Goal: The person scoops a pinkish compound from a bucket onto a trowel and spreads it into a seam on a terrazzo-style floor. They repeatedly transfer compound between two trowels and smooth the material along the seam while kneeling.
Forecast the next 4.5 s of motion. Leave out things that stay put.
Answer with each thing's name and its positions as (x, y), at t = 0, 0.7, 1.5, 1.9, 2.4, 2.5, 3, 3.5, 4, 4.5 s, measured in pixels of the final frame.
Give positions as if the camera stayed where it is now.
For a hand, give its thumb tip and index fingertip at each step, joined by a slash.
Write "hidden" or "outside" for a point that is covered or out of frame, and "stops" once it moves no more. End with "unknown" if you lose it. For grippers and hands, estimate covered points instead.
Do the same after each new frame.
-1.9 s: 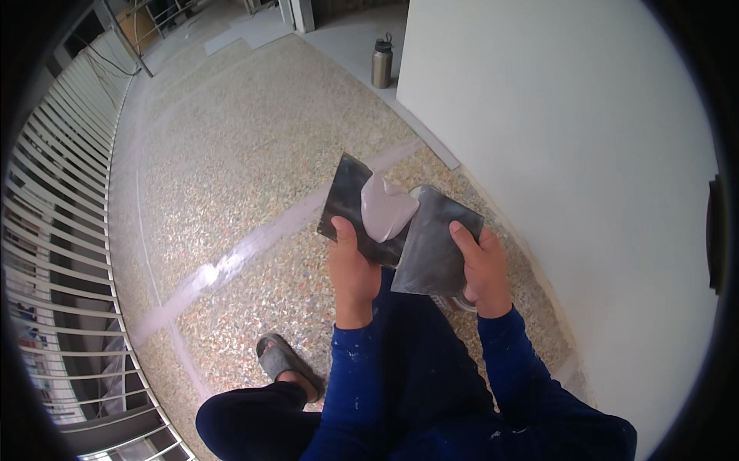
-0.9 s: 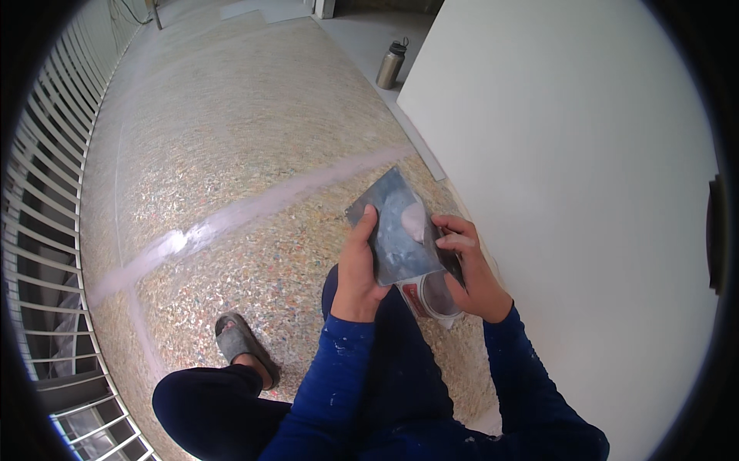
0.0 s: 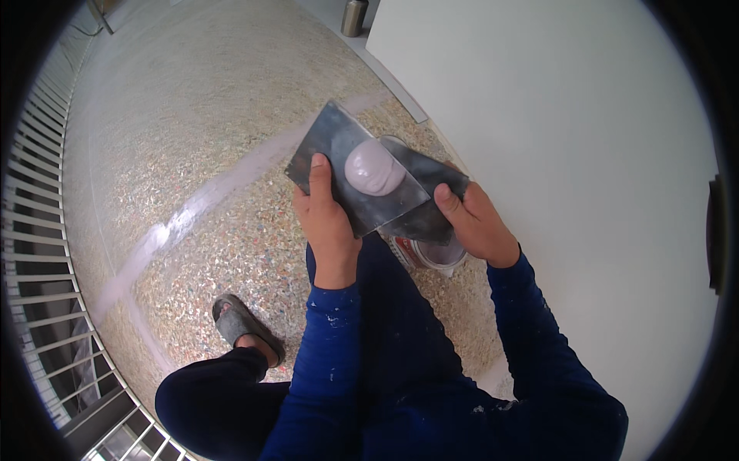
steel scraper blade: (357, 169) (308, 179) (301, 219) (296, 220) (290, 222) (262, 234) (205, 402) outside outside outside
steel scraper blade: (430, 190) (436, 163) (396, 164) (391, 165) (399, 164) (381, 162) (195, 242) outside outside outside
left hand: (315, 159)/(325, 146) (267, 172)/(283, 153) (266, 219)/(281, 202) unknown
right hand: (439, 188)/(422, 175) (435, 164)/(424, 153) (408, 161)/(400, 152) (405, 167)/(394, 157) (398, 157)/(389, 155) (382, 151)/(367, 149) (188, 229)/(176, 237) outside outside outside

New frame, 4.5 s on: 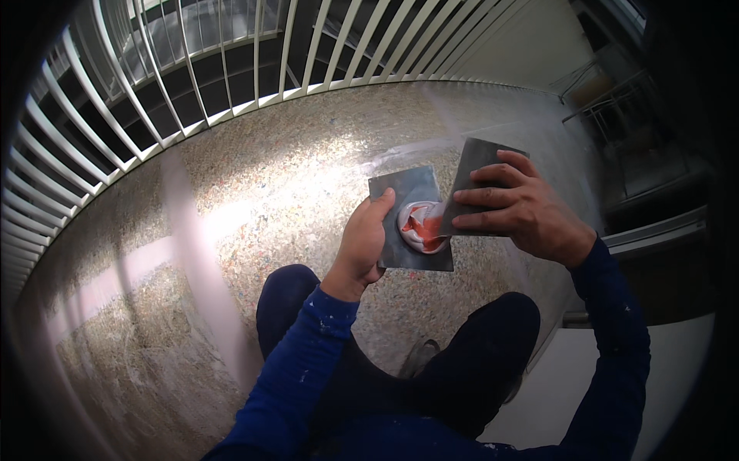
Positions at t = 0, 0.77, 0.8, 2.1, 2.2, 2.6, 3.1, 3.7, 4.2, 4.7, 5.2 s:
steel scraper blade: (410, 220) (371, 177) (372, 173) (360, 166) (367, 170) (375, 166) (345, 158) (378, 179) (372, 181) (374, 165) (354, 165)
steel scraper blade: (480, 184) (422, 165) (427, 160) (408, 190) (416, 185) (459, 147) (436, 211) (417, 115) (414, 124) (432, 169) (449, 190)
left hand: (386, 190)/(413, 196) (338, 152)/(379, 145) (334, 148)/(376, 140) (337, 156)/(372, 145) (340, 157)/(375, 145) (338, 153)/(360, 138) (319, 149)/(335, 132) (337, 148)/(369, 152) (327, 152)/(360, 154) (323, 147)/(358, 134) (292, 148)/(334, 126)
right hand: (489, 224)/(450, 223) (432, 209)/(408, 185) (435, 204)/(408, 183) (415, 231)/(400, 198) (423, 221)/(412, 182) (486, 157)/(461, 148) (454, 182)/(441, 174) (443, 151)/(406, 156) (436, 178)/(402, 184) (447, 181)/(422, 167) (445, 181)/(426, 159)

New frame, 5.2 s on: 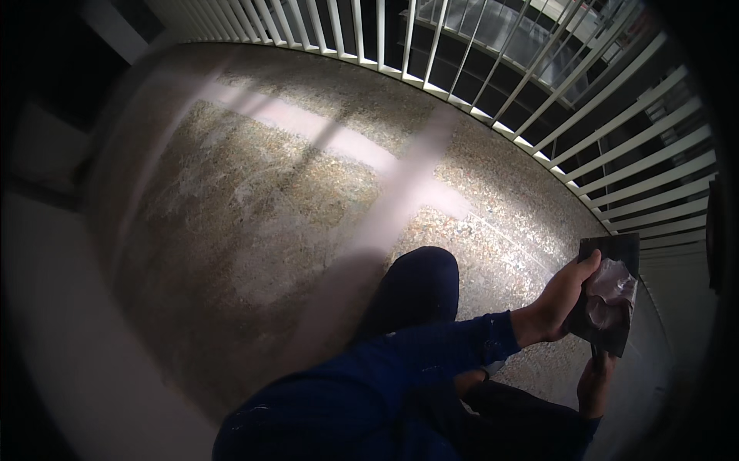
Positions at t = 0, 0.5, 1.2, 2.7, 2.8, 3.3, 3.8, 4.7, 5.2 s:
steel scraper blade: (606, 293) (594, 275) (592, 303) (597, 286) (594, 286) (586, 275) (601, 295) (587, 286) (577, 273)
steel scraper blade: (598, 353) (588, 337) (648, 343) (583, 358) (582, 360) (609, 346) (611, 329) (610, 334) (620, 347)
left hand: (595, 247)/(616, 261) (588, 257)/(605, 267) (580, 256)/(605, 284) (575, 323)/(589, 286) (570, 325)/(588, 283) (574, 241)/(593, 259) (600, 292)/(605, 286) (584, 255)/(596, 263) (575, 242)/(585, 248)
right hand: (602, 345)/(608, 322) (609, 330)/(600, 324) (652, 369)/(662, 343) (596, 348)/(583, 346) (593, 352)/(581, 354) (627, 346)/(623, 332) (627, 327)/(624, 316) (605, 345)/(618, 328) (639, 354)/(634, 336)

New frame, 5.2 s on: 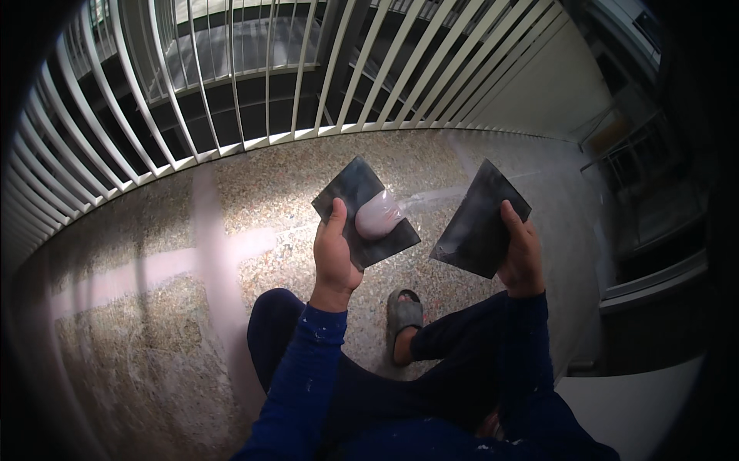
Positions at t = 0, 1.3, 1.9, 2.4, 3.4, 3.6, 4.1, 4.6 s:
steel scraper blade: (366, 214) (396, 239) (390, 229) (389, 222) (430, 242) (365, 213) (381, 216) (400, 233)
steel scraper blade: (480, 221) (432, 220) (443, 264) (481, 214) (477, 318) (481, 253) (430, 256) (485, 228)
left hand: (334, 197)/(356, 186) (374, 211)/(406, 207) (357, 212)/(397, 201) (347, 210)/(388, 195) (392, 221)/(428, 215) (320, 198)/(354, 182) (357, 209)/(391, 199) (363, 209)/(408, 207)
right hand: (507, 207)/(486, 198) (451, 263)/(414, 253) (434, 292)/(439, 265) (489, 233)/(485, 205) (451, 261)/(434, 259) (496, 232)/(468, 231) (443, 242)/(432, 237) (486, 247)/(480, 223)

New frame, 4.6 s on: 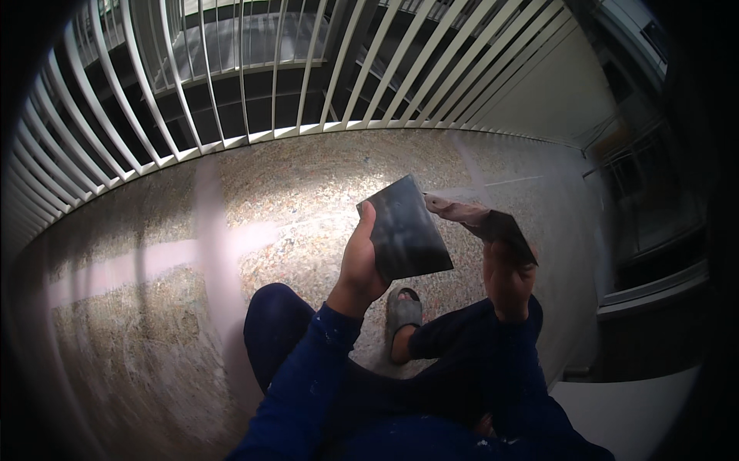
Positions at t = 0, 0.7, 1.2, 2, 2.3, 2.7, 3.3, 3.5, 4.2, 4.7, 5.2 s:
steel scraper blade: (404, 229) (396, 215) (404, 226) (341, 201) (353, 206) (374, 223) (384, 230) (387, 232) (382, 219) (390, 214) (393, 224)
steel scraper blade: (491, 227) (464, 246) (494, 214) (454, 241) (419, 250) (428, 223) (424, 209) (432, 199) (443, 229) (441, 252) (444, 261)
left hand: (369, 204)/(413, 204) (360, 202)/(385, 187) (378, 204)/(405, 201) (304, 190)/(330, 177) (331, 196)/(353, 182) (351, 202)/(378, 198) (354, 204)/(380, 203) (354, 205)/(381, 203) (335, 199)/(377, 187) (379, 210)/(403, 192) (366, 207)/(408, 207)
right hand: (491, 245)/(486, 221) (457, 254)/(449, 231) (500, 197)/(479, 208) (473, 214)/(453, 211) (428, 229)/(420, 223) (437, 254)/(398, 254) (440, 242)/(405, 242) (442, 238)/(406, 239) (446, 254)/(434, 238) (453, 234)/(443, 228) (448, 293)/(442, 269)

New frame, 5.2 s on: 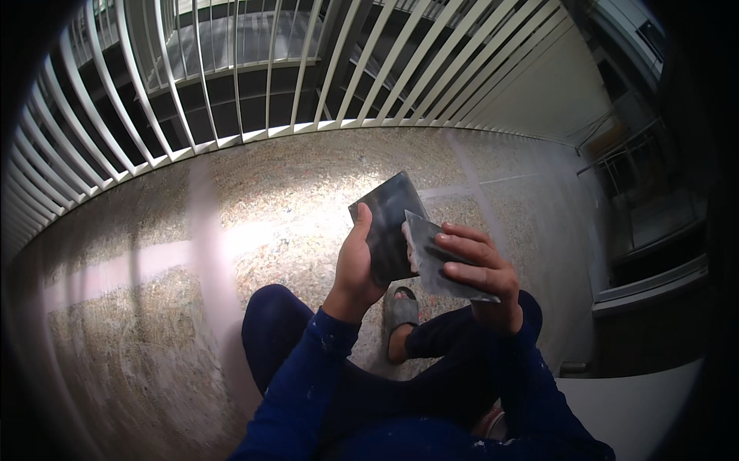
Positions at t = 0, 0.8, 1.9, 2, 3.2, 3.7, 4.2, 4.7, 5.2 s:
steel scraper blade: (390, 224) (391, 225) (413, 167) (411, 163) (335, 105) (336, 150) (317, 147) (318, 142) (304, 146)
steel scraper blade: (443, 260) (477, 216) (450, 167) (451, 164) (423, 177) (425, 216) (400, 210) (353, 226) (377, 216)
left hand: (364, 206)/(405, 206) (363, 202)/(389, 197) (390, 153)/(417, 152) (388, 149)/(415, 147) (313, 90)/(326, 88) (310, 135)/(325, 132) (294, 130)/(308, 128) (297, 126)/(309, 124) (284, 130)/(296, 126)
right hand: (448, 292)/(443, 269) (487, 246)/(458, 234) (459, 185)/(456, 162) (451, 184)/(449, 160) (433, 179)/(420, 177) (423, 210)/(426, 205) (406, 213)/(407, 208) (364, 230)/(368, 220) (384, 220)/(386, 214)

